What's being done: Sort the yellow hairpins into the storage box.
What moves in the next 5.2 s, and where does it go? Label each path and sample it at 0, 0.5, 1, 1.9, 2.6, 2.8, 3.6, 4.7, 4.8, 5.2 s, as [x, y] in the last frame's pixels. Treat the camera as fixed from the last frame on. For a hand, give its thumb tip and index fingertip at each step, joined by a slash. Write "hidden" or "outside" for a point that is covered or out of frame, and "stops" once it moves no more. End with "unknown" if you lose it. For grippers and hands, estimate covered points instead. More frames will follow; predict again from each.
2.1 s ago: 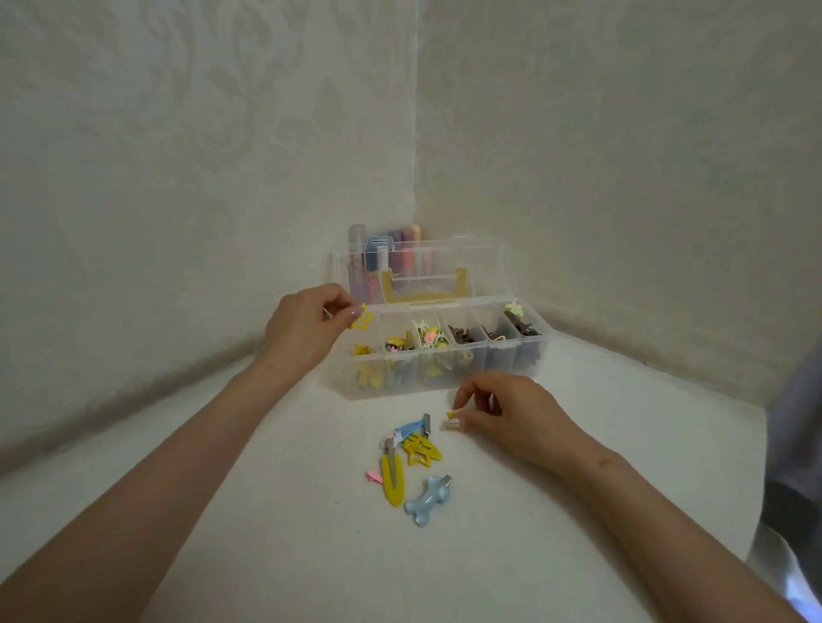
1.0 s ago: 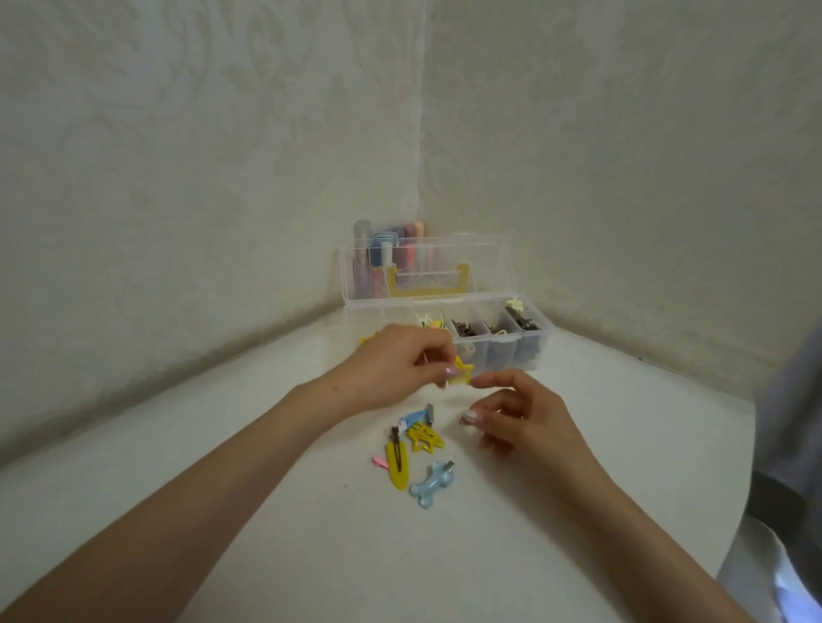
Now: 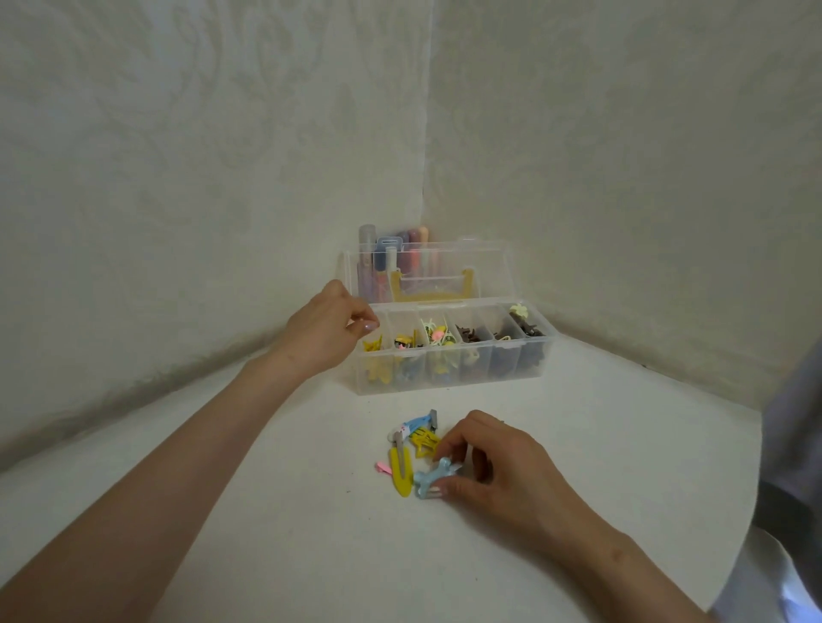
yellow star hair clip: [423, 443] [423, 443] [423, 443] [423, 443] [423, 443] [423, 443] [426, 436] [416, 360] [409, 358] [349, 321]
light blue bone-shaped hair clip: [435, 478] [476, 391] [403, 316] [408, 338] stops
small gray hair clip: [433, 419] [433, 419] [433, 419] [435, 419] [436, 409] [416, 383] [406, 315] hidden hidden hidden
left hand: [373, 316]/[376, 320] [467, 388]/[458, 401] [394, 301]/[392, 310] [407, 311]/[406, 308] [440, 400]/[432, 400] [417, 373]/[411, 377] [413, 299]/[404, 300] [410, 348]/[414, 363] [401, 346]/[405, 360] [343, 315]/[349, 319]
right hand: [428, 487]/[437, 462] [463, 407]/[490, 401] [433, 390]/[440, 388] [436, 414]/[427, 409] [441, 410]/[447, 415] [426, 428]/[434, 415] [418, 451]/[429, 429] [420, 347]/[428, 349] [418, 350]/[424, 351] [433, 408]/[433, 413]

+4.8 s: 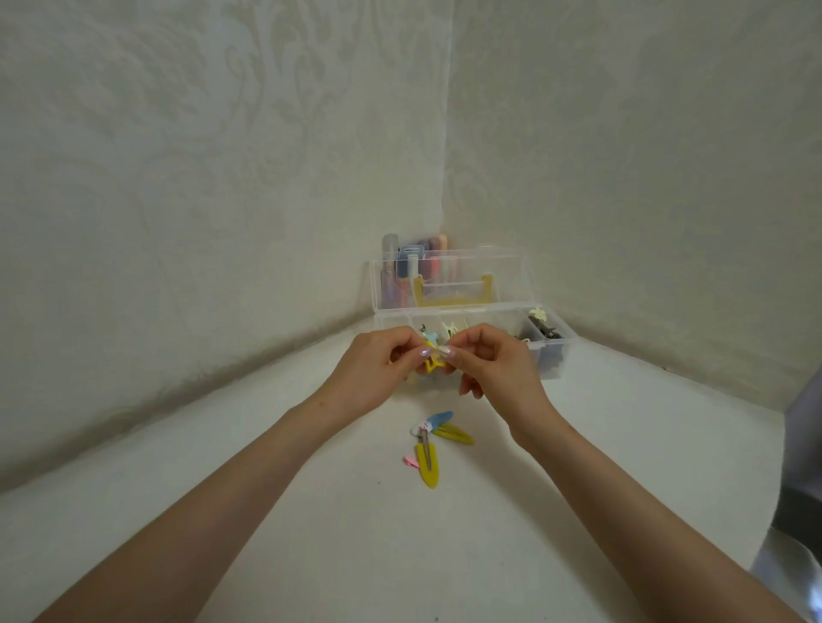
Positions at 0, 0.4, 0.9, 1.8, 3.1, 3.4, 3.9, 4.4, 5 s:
yellow star hair clip: [434, 358] [377, 325] [401, 347] hidden hidden hidden hidden hidden hidden
yellow snap hair clip: [455, 434] [455, 434] [455, 434] [455, 434] [454, 399] [444, 376] [416, 339] [403, 346] hidden
long yellow hair clip with metal clasp: [428, 460] [428, 460] [428, 460] [428, 460] [428, 460] [428, 460] [428, 460] [430, 455] [441, 439]
left hand: [427, 347]/[430, 361] [371, 319]/[377, 323] [402, 320]/[402, 322] [428, 335]/[427, 339] [428, 339]/[426, 342] [442, 344]/[437, 347] [416, 320]/[416, 323] [390, 324]/[394, 323] [377, 332]/[398, 334]
right hand: [443, 351]/[448, 352] [457, 406]/[458, 411] [442, 426]/[441, 409] [449, 410]/[454, 412] [447, 396]/[457, 395] [453, 395]/[447, 374] [438, 408]/[437, 385] [413, 464]/[419, 426] [429, 425]/[435, 412]

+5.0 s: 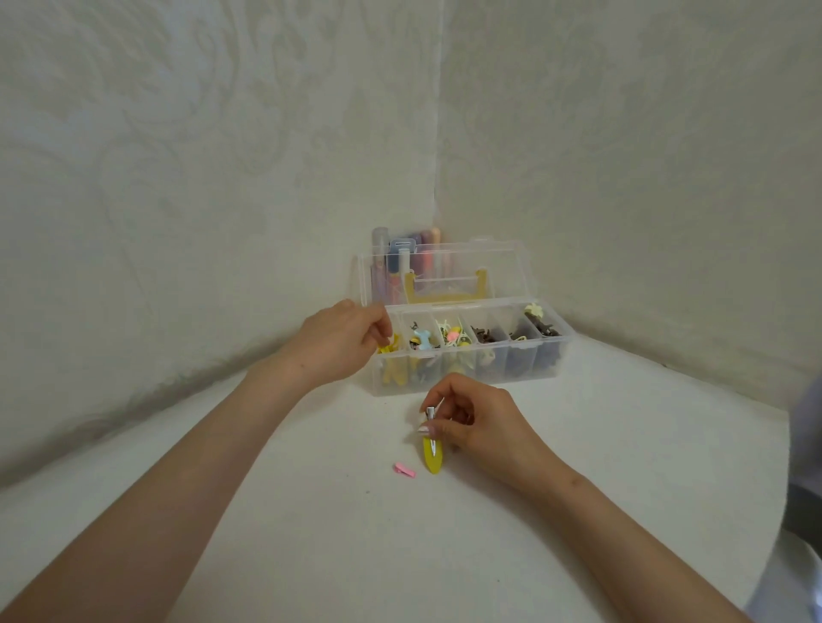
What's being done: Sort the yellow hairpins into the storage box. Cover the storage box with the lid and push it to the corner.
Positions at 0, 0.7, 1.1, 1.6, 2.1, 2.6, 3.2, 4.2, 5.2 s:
long yellow hair clip with metal clasp: [433, 444] [438, 404] [389, 331] [394, 352] hidden hidden hidden hidden hidden
small pink hair clip: [405, 470] [405, 470] [405, 470] [401, 469] [430, 387] [438, 377] [417, 333] [412, 344] hidden
clear storage box with yellow handle: [462, 344] [462, 344] [462, 344] [462, 344] [462, 344] [462, 344] [462, 344] [462, 344] [479, 360]
left hand: [366, 330]/[388, 332] [452, 397]/[453, 371] [391, 312]/[394, 307] [383, 312]/[387, 312] [436, 353]/[432, 350] [438, 373]/[434, 369] [421, 321]/[421, 323] [369, 314]/[364, 299] [384, 315]/[380, 308]
right hand: [421, 429]/[426, 415] [450, 380]/[454, 373] [394, 471]/[403, 443] [392, 468]/[404, 460] [430, 386]/[443, 402] [445, 378]/[447, 387] [441, 408]/[437, 411] [552, 298]/[552, 292] [583, 330]/[566, 310]

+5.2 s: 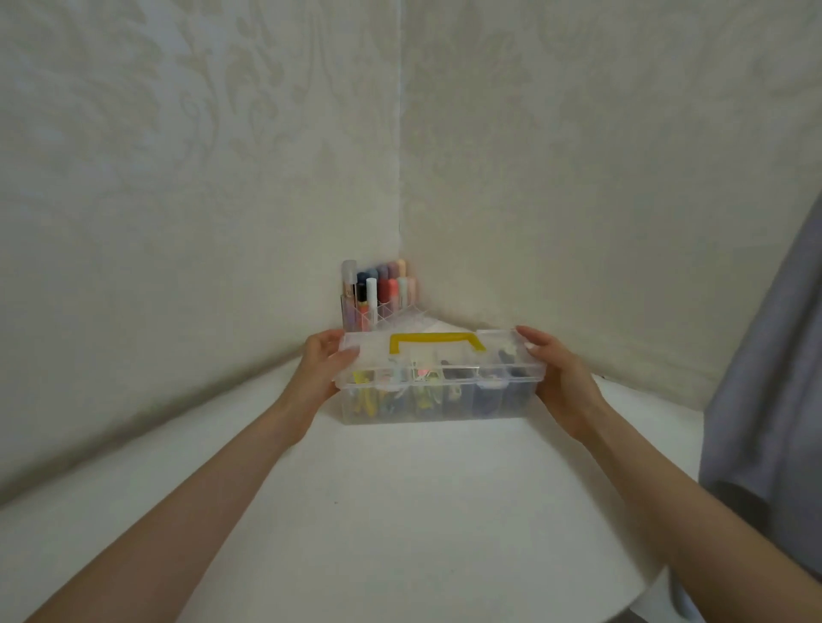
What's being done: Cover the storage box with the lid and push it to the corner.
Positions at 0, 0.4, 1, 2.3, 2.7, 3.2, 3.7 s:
clear storage box with yellow handle: [438, 378] [439, 378] [439, 378] [439, 377] [446, 370] [527, 365] [534, 352]
left hand: [352, 340]/[348, 333] [351, 351]/[355, 330] [384, 357]/[369, 336] [399, 389]/[365, 341] [402, 377]/[367, 328] [482, 351]/[447, 319] [487, 342]/[451, 309]
right hand: [528, 348]/[514, 331] [529, 357]/[506, 337] [498, 368]/[502, 347] [483, 387]/[507, 354] [490, 385]/[517, 351] [570, 377]/[605, 356] [579, 369]/[613, 348]

